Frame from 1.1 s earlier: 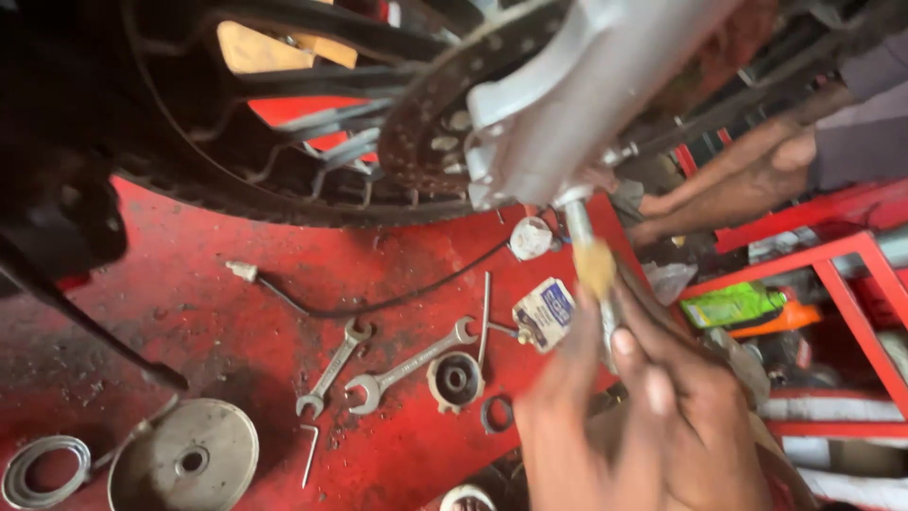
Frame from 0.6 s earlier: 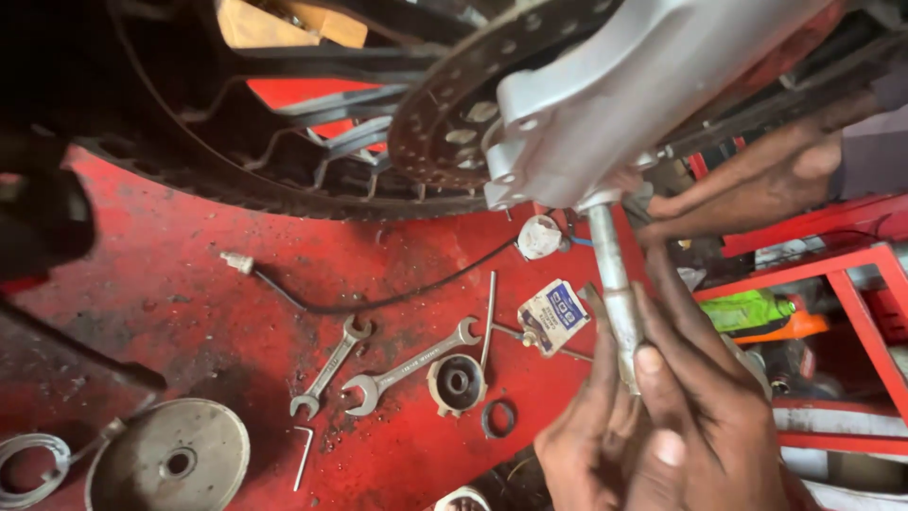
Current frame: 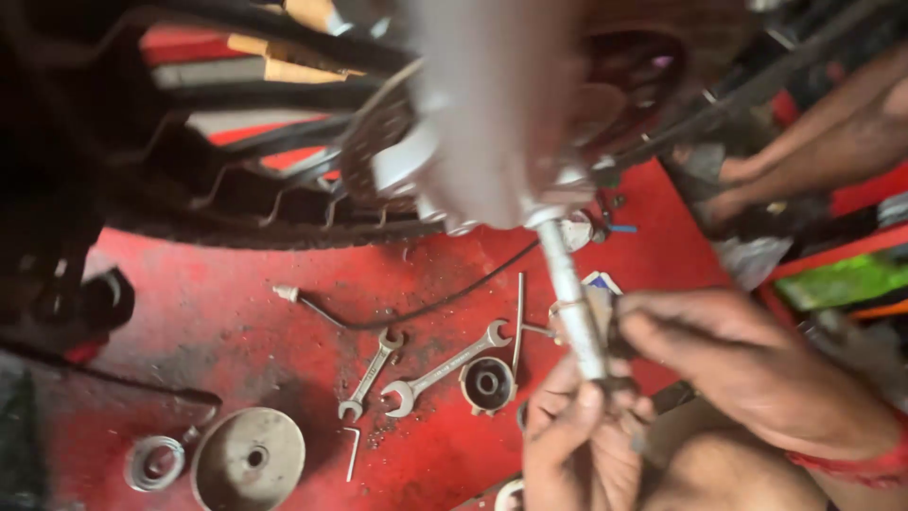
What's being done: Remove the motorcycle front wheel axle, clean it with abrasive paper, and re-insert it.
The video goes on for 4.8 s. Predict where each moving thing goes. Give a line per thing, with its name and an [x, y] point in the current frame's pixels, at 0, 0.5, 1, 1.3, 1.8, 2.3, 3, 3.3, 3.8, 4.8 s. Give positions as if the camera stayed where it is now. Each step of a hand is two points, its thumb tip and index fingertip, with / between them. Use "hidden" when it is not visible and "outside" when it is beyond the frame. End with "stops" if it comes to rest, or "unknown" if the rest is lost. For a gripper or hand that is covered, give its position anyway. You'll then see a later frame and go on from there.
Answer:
steel wheel axle: [572, 302] [619, 280] [641, 275] [625, 278] [638, 278] [628, 272] [625, 278] [627, 276] stops
yellowish abrasive paper: [603, 315] [620, 245] [647, 249] [663, 252] [726, 279] [635, 254] [624, 276] [701, 276] [684, 278] [718, 265]
left hand: [587, 391]/[604, 344] [679, 364]/[631, 316] [675, 350]/[644, 306] [669, 356]/[635, 312] [680, 353]/[653, 313] [666, 354]/[623, 312] [654, 358]/[618, 315] [659, 364]/[618, 318] [667, 361]/[626, 316] [671, 364]/[636, 333]
right hand: [641, 317]/[594, 313] [630, 274]/[618, 274] [650, 269]/[656, 267] [660, 262]/[670, 265] [679, 244]/[689, 241] [685, 260]/[637, 245] [648, 267]/[609, 258] [712, 254]/[690, 250] [637, 255]/[648, 256] [713, 268]/[711, 276]

